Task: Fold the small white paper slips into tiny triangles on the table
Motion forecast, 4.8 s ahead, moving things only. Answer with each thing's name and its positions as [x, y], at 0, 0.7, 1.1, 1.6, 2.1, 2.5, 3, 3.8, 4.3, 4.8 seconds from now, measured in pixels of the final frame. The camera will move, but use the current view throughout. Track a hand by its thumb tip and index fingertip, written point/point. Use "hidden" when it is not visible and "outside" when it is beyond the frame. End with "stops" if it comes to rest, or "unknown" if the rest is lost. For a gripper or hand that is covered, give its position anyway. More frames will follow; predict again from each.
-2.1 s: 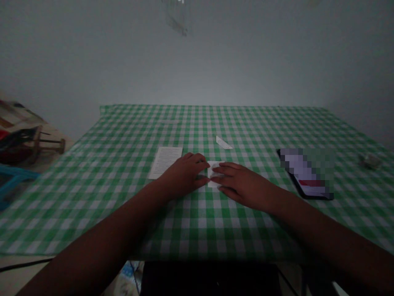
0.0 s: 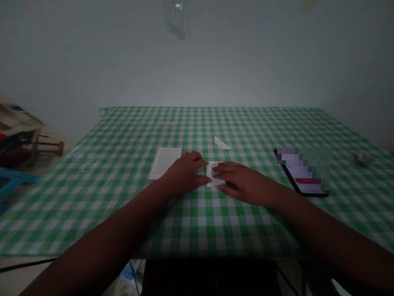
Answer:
right hand: [219, 189]/[210, 179] [222, 179]/[220, 182] [224, 166]/[223, 170] [224, 168]/[224, 166] [228, 175]/[223, 167] [226, 167]/[224, 166] [225, 164]/[224, 166] [232, 195]/[222, 166] [225, 181]/[222, 167] [231, 178]/[229, 180]

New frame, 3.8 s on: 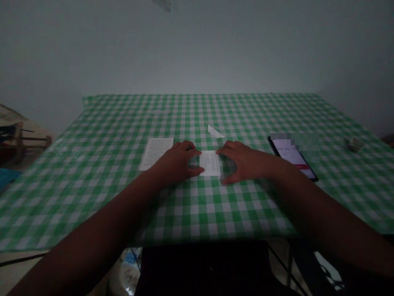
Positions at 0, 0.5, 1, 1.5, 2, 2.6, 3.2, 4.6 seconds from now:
right hand: [224, 184]/[215, 156] [218, 171]/[215, 157] [224, 168]/[222, 170] [218, 153]/[218, 158] [221, 163]/[218, 157] [218, 151]/[219, 154] [224, 173]/[224, 176] [222, 155]/[219, 154]

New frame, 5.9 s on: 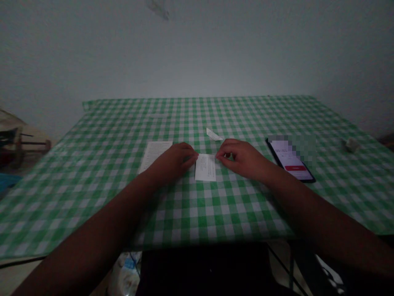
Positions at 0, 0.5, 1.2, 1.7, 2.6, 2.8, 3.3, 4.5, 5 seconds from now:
small folded printed paper slip: [206, 168] [203, 174] [204, 176] [206, 169] [215, 176] stops
left hand: [199, 158]/[200, 161] [197, 164]/[202, 156] [206, 191]/[208, 176] [206, 176]/[205, 175] unknown
right hand: [221, 159]/[218, 161] [214, 166]/[210, 154] [216, 175]/[209, 169] [211, 175]/[208, 176] [219, 169]/[218, 170] [221, 167]/[217, 169] [219, 166]/[215, 168] [217, 184]/[216, 174] [218, 183]/[216, 174]

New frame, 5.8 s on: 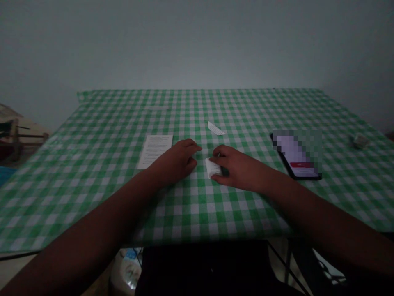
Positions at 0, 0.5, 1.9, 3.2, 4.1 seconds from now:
left hand: [194, 160]/[204, 153] [194, 165]/[205, 161] [194, 167]/[208, 163] [210, 171]/[207, 163] [207, 164]/[206, 163]
right hand: [213, 178]/[209, 165] [213, 179]/[207, 167] [213, 178]/[206, 166] [224, 166]/[214, 163] [217, 158]/[213, 161]

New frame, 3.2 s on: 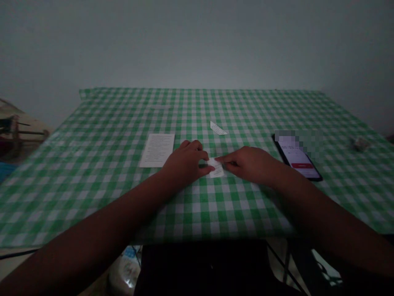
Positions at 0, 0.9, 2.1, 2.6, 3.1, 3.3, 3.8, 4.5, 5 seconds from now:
right hand: [226, 165]/[216, 163] [218, 158]/[215, 160] [221, 163]/[215, 159] [224, 168]/[215, 160] [221, 164]/[215, 159] [223, 170]/[215, 160] [222, 162]/[215, 160] [226, 174]/[216, 163] [220, 160]/[215, 161]

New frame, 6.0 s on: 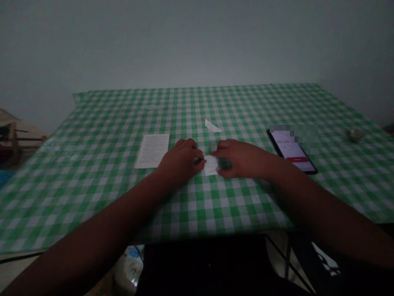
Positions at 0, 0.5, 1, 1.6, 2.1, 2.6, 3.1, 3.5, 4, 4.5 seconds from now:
left hand: [204, 162]/[203, 161] [205, 162]/[203, 160] [205, 161]/[202, 160] [202, 160]/[202, 156] [201, 159]/[203, 155] [199, 156]/[204, 154] [199, 157]/[203, 154] [202, 165]/[207, 163] [200, 169]/[209, 167] [205, 167]/[204, 169]
right hand: [220, 172]/[212, 164] [216, 156]/[211, 159] [215, 151]/[212, 152] [211, 180]/[203, 158] [209, 172]/[202, 157] [211, 163]/[203, 155] [216, 155]/[205, 154] [215, 156]/[205, 153] [213, 160]/[202, 154] [211, 161]/[202, 155]

